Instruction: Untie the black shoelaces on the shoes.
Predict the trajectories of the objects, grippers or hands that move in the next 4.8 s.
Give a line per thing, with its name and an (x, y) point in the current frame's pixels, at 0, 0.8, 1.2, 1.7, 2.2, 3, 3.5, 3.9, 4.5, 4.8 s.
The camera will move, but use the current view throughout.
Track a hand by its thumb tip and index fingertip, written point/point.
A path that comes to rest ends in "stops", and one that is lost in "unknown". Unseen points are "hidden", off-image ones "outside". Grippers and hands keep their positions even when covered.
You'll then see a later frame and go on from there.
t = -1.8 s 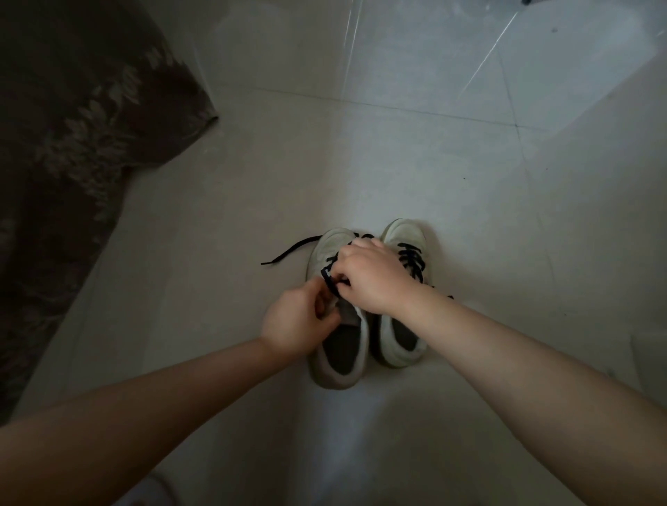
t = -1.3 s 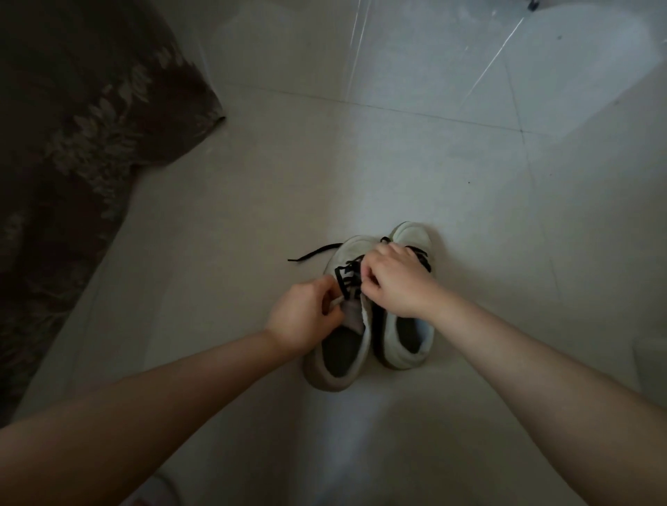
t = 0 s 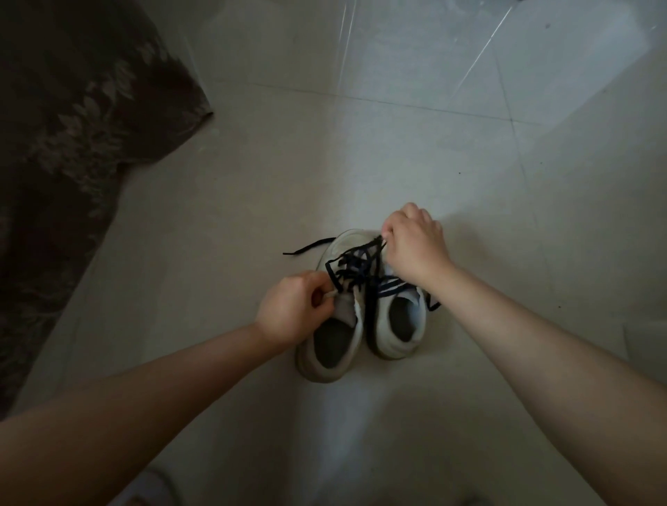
black shoelace: (354, 265) (350, 269) (338, 283) (339, 285) (342, 281) (351, 266) (340, 272) (346, 273) (337, 271) (340, 270)
left hand: (330, 301)/(327, 301) (332, 301)/(327, 301) (333, 305)/(326, 301) (333, 305)/(326, 302) (333, 301)/(327, 297) (329, 294)/(324, 293) (328, 300)/(321, 301) (326, 304)/(322, 300) (320, 297)/(317, 294) (322, 299)/(323, 282)
right hand: (393, 231)/(384, 227) (377, 232)/(369, 222) (342, 276)/(324, 273) (354, 276)/(346, 278) (346, 271)/(334, 262) (399, 236)/(390, 227) (360, 253)/(341, 253) (383, 266)/(368, 272) (348, 296)/(348, 290) (371, 285)/(363, 287)

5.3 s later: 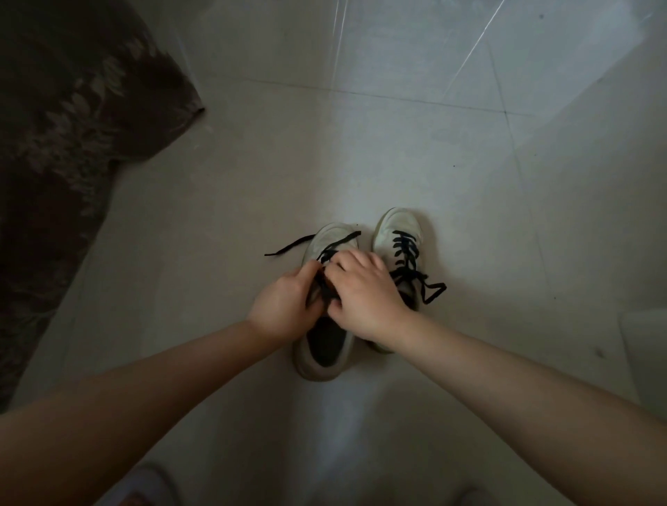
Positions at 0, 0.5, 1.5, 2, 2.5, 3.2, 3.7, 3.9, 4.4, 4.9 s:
white sneaker: (327, 303) (329, 302) (327, 299) (328, 300) (319, 302) (292, 306) (296, 304) (298, 305) (297, 305) (302, 299)
black shoelace: (327, 258) (333, 265) (339, 263) (334, 264) (330, 265) (306, 268) (303, 266) (303, 265) (308, 269) (315, 260)
left hand: (322, 293)/(318, 271) (319, 291)/(323, 268) (317, 291)/(323, 240) (322, 289)/(323, 239) (310, 294)/(316, 252) (282, 295)/(283, 272) (292, 295)/(287, 277) (325, 307)/(301, 310) (313, 302)/(298, 320) (316, 296)/(302, 311)
right hand: (329, 299)/(325, 272) (347, 306)/(349, 290) (379, 263)/(380, 257) (334, 274)/(331, 257) (383, 226)/(382, 214) (375, 243)/(369, 241) (310, 280)/(313, 288) (312, 283)/(313, 287) (315, 265)/(326, 272) (327, 244)/(338, 246)

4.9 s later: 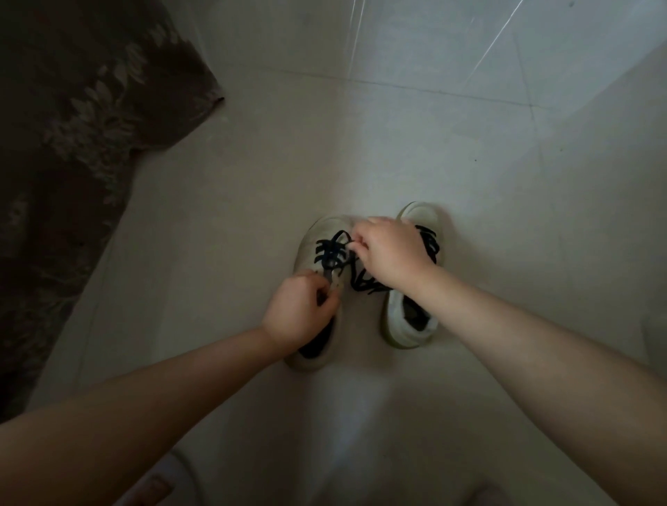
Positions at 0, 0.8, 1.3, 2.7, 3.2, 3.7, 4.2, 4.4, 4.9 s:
black shoelace: (335, 254) (334, 252) (333, 252) (347, 242) (334, 225) (338, 243) (336, 246) (339, 247) (336, 251)
left hand: (334, 289)/(321, 304) (337, 290)/(323, 305) (338, 291)/(326, 305) (355, 269)/(339, 257) (351, 235)/(343, 255) (352, 297)/(340, 304) (351, 301)/(337, 299) (351, 300)/(336, 301) (319, 289)/(302, 257)
right hand: (347, 238)/(357, 240) (336, 257)/(351, 269) (339, 260)/(352, 275) (356, 174)/(366, 191) (349, 265)/(357, 273) (367, 223)/(358, 235) (328, 266)/(344, 273) (341, 264)/(348, 269) (361, 272)/(391, 275)

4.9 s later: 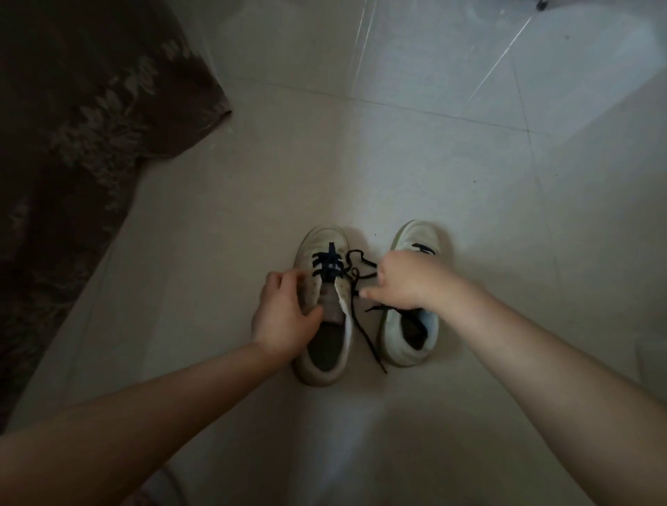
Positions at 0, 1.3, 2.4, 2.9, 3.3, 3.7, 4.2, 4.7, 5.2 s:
white sneaker: (324, 306) (329, 318) (326, 312) (323, 317) stops
black shoelace: (337, 267) (346, 293) (345, 275) (347, 290) (340, 286) (342, 280) (339, 284) (336, 286) (350, 277)
left hand: (318, 303)/(302, 270) (328, 300)/(320, 292) (319, 279)/(311, 278) (327, 286)/(318, 284) (302, 319)/(300, 309) (320, 286)/(311, 285) (324, 286)/(317, 282) (310, 321)/(309, 308) (340, 304)/(325, 300)
right hand: (361, 289)/(391, 293) (344, 272)/(341, 278) (377, 240)/(375, 243) (340, 261)/(332, 263) (339, 252)/(318, 236) (380, 228)/(359, 219) (341, 253)/(331, 256) (339, 270)/(321, 270) (370, 245)/(364, 246)

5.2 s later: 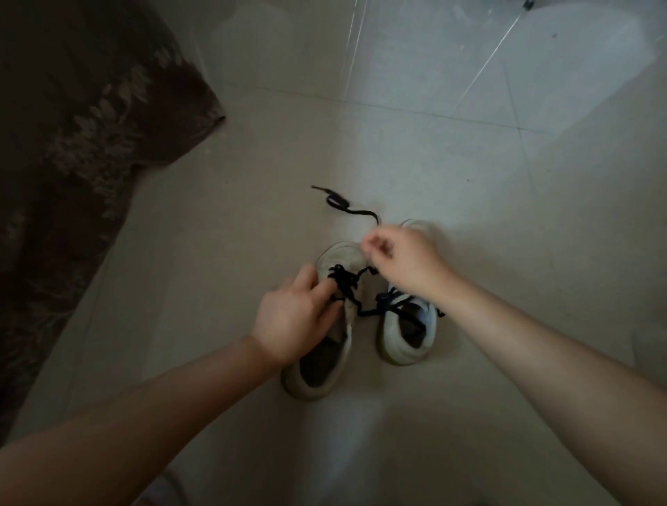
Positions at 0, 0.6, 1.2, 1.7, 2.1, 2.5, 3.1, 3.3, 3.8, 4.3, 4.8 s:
black shoelace: (347, 278) (345, 274) (343, 271) (344, 270) (347, 264) (343, 265) (341, 268) (338, 269) (338, 268) (339, 268) (351, 265)
left hand: (338, 305)/(323, 301) (345, 301)/(337, 311) (341, 298)/(334, 312) stops
right hand: (366, 245)/(360, 246) (350, 290)/(352, 296) (346, 276)/(358, 290) (345, 274)/(363, 290) (387, 230)/(386, 230) (338, 276)/(358, 264) (359, 274)/(354, 263) (349, 277)/(348, 274) (362, 270)/(345, 255) (369, 281)/(369, 279) (438, 230)/(436, 226)

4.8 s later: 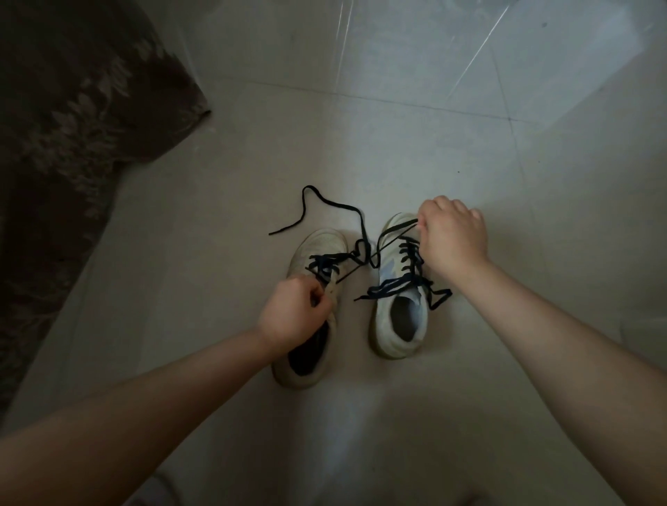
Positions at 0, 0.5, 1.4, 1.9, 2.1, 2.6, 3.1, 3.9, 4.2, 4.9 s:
white sneaker: (312, 307) (311, 308) (311, 312) (319, 304) (325, 307) (321, 317) (326, 319) (321, 324) (320, 322) (313, 324)
black shoelace: (342, 260) (329, 264) (356, 226) (337, 255) (347, 263) (339, 276) (331, 270) (338, 286) (338, 281) (329, 284)
left hand: (327, 293)/(320, 305) (327, 294)/(321, 306) (303, 286)/(297, 277) (304, 282)/(302, 276) (311, 278)/(307, 275) (324, 280)/(319, 271) (320, 276)/(315, 273) (322, 283)/(315, 280) (319, 279)/(312, 276) (316, 278)/(306, 276)
right hand: (429, 223)/(426, 219) (345, 275)/(337, 273) (310, 259)/(303, 257) (345, 250)/(349, 241) (357, 240)/(360, 240) (343, 264)/(332, 264) (337, 261)/(314, 249) (337, 262)/(321, 252) (339, 256)/(322, 257) (332, 262)/(314, 265)

